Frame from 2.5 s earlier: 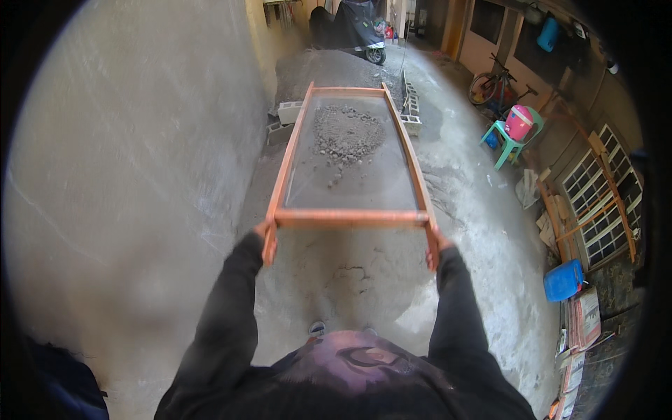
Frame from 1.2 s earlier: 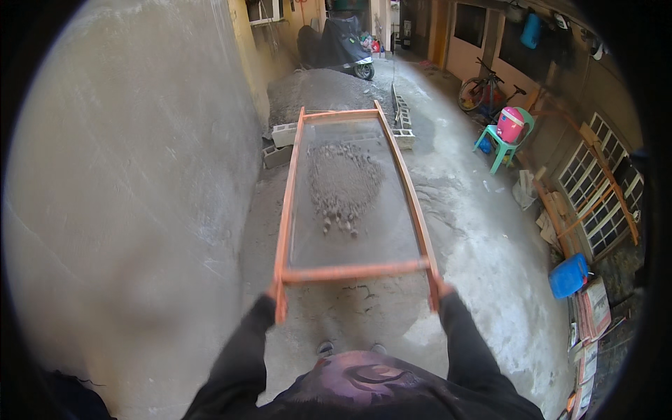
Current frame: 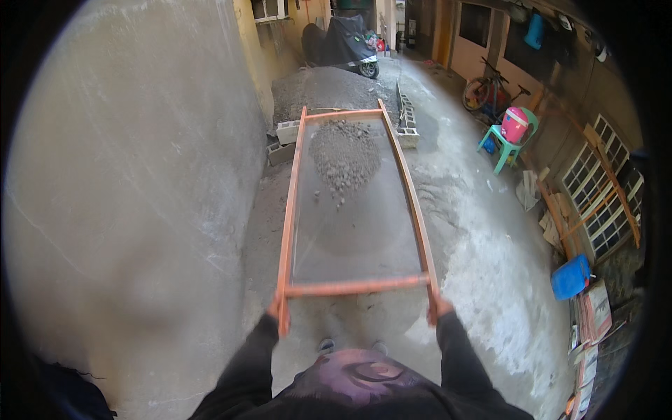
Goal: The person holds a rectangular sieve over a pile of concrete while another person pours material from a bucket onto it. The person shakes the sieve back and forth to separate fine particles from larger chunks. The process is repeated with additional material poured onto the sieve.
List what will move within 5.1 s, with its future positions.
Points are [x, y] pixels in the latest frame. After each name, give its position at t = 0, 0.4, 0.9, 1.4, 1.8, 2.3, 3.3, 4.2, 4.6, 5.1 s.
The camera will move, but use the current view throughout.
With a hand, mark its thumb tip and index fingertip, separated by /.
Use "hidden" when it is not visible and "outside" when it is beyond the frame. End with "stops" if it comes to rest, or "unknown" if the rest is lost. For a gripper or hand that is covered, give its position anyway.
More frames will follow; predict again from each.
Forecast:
wooden-framed rectangular mesh sieve: [350, 183] [348, 182] [352, 203] [345, 164] [353, 215] [344, 169] [350, 200] [349, 213] [344, 158] [352, 211]
left hand: [276, 294]/[287, 312] [277, 285]/[286, 304] [278, 327]/[291, 344] [270, 240]/[276, 265] [288, 337]/[299, 354] [273, 259]/[279, 280] [282, 320]/[294, 335] [282, 334]/[295, 348] [269, 230]/[276, 254] [286, 331]/[298, 347]
right hand: [439, 288]/[432, 308] [441, 278]/[435, 299] [445, 319]/[436, 334] [437, 240]/[430, 264] [442, 327]/[433, 342] [436, 254]/[430, 276] [438, 311]/[430, 327] [439, 323]/[430, 339] [434, 230]/[430, 253] [434, 324]/[430, 337]

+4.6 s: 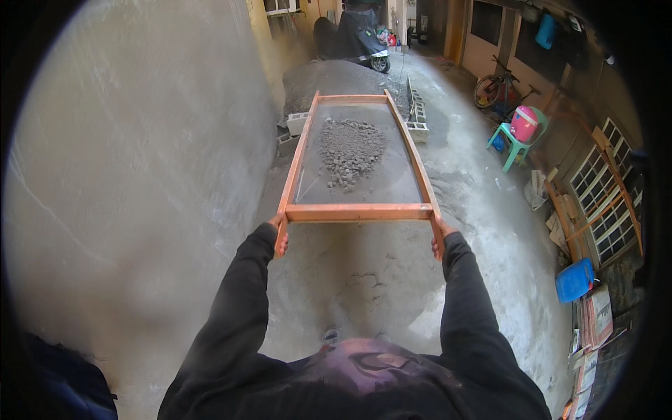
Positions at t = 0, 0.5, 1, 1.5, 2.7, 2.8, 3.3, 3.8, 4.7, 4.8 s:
wooden-framed rectangular mesh sieve: [354, 148] [361, 201] [355, 164] [353, 164] [353, 180] [356, 202] [347, 154] [353, 197] [354, 169] [354, 164]
left hand: [279, 217]/[285, 241] [292, 319]/[303, 335] [283, 252]/[291, 273] [288, 254]/[293, 275] [287, 283]/[295, 302] [291, 326]/[302, 340] [278, 229]/[285, 252] [291, 321]/[301, 338] [288, 284]/[294, 299] [284, 268]/[290, 284]
right hand: [441, 222]/[437, 244] [439, 316]/[434, 329] [439, 254]/[432, 275] [439, 253]/[432, 276] [437, 278]/[430, 297] [439, 318]/[429, 333] [437, 227]/[430, 251] [435, 309]/[428, 325] [437, 267]/[430, 284] [437, 256]/[432, 275]

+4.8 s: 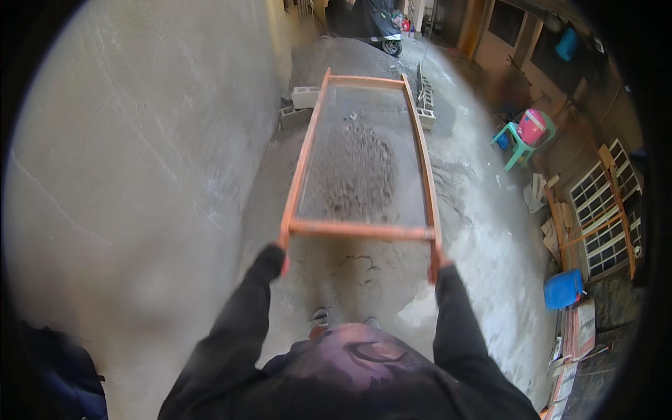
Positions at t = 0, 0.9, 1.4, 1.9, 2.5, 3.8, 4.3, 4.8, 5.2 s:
wooden-framed rectangular mesh sieve: [364, 144] [364, 137] [360, 189] [360, 146] [359, 148] [353, 167] [355, 176] [356, 178] [357, 195]
left hand: [282, 246]/[287, 262] [279, 216]/[283, 240] [281, 310]/[291, 324] [278, 240]/[284, 259] [283, 248]/[287, 271] [275, 275]/[283, 296] [277, 290]/[285, 308] [278, 290]/[286, 311] [281, 320]/[288, 331]
right hand: [440, 248]/[432, 266] [434, 230]/[429, 250] [429, 315]/[418, 326] [430, 251]/[419, 265] [427, 260]/[416, 278] [418, 288]/[411, 303] [423, 297]/[416, 312] [408, 308]/[416, 312] [411, 335]/[418, 337]

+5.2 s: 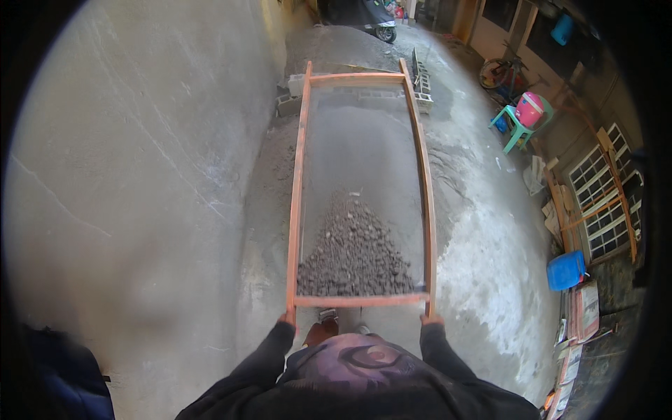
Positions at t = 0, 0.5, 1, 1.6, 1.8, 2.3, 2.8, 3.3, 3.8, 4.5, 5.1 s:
wooden-framed rectangular mesh sieve: [360, 173] [364, 144] [367, 195] outside [367, 38] [400, 77] [420, 139] [394, 157] [377, 157] [378, 158] [378, 131]
left hand: [288, 305]/[295, 317] [287, 250]/[292, 269] [293, 338]/[294, 335] outside [272, 10]/[275, 19] [282, 96]/[286, 109] [338, 240]/[327, 246] [308, 296]/[301, 295] [306, 297]/[301, 305] [298, 266]/[305, 277] [281, 226]/[294, 239]
right hand: [421, 314]/[427, 317] [425, 264]/[434, 267] [421, 340]/[429, 335] [452, 4]/[457, 8] [452, 37]/[457, 40] [467, 126]/[469, 126] [469, 225]/[475, 213] [455, 258]/[452, 254] [453, 249]/[448, 265] [440, 259]/[432, 277] [458, 233]/[455, 244]

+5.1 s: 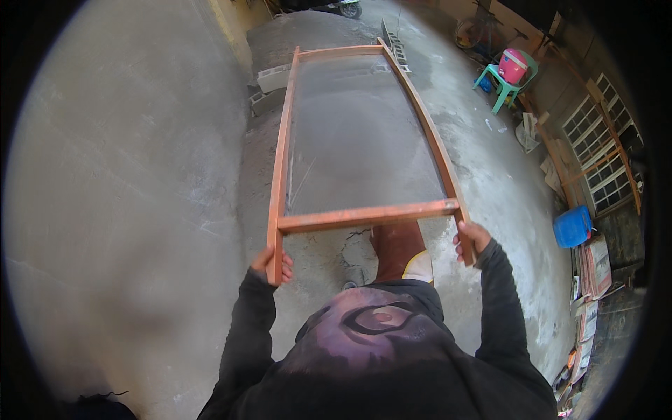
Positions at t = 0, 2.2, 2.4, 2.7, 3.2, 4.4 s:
wooden-framed rectangular mesh sieve: [354, 124] [371, 116] [370, 115] [368, 112] [364, 111] [339, 127]
right hand: [460, 224]/[458, 234] [429, 209]/[444, 205] [430, 208]/[446, 202] [430, 207]/[446, 202] [432, 203]/[447, 200] [443, 200]/[452, 196]

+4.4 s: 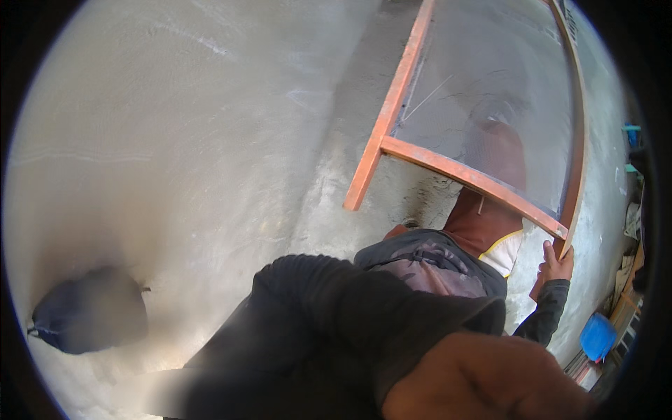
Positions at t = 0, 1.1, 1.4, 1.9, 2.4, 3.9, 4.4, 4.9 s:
wooden-framed rectangular mesh sieve: [489, 68] [523, 82] [509, 96] [527, 104] [502, 95] [524, 107] [528, 100] [521, 92]
right hand: [547, 243]/[556, 244] [542, 244]/[556, 246] [542, 244]/[555, 246] [538, 251]/[554, 251] [520, 264]/[538, 265] [515, 272]/[531, 273] [516, 270]/[530, 273] [520, 269]/[535, 270]

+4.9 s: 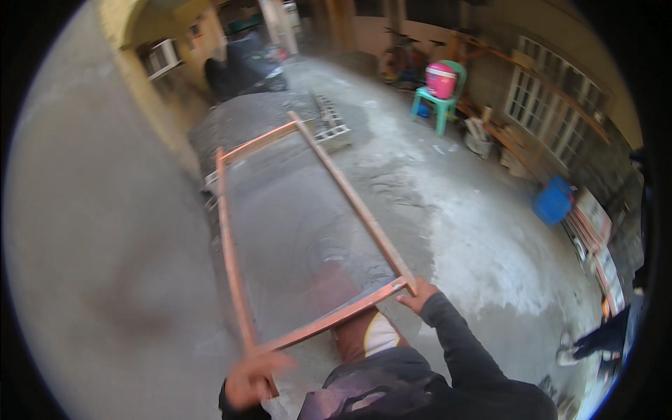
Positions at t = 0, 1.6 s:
wooden-framed rectangular mesh sieve: [296, 226] [283, 233]
right hand: [400, 298]/[415, 284] [421, 279]/[416, 280]

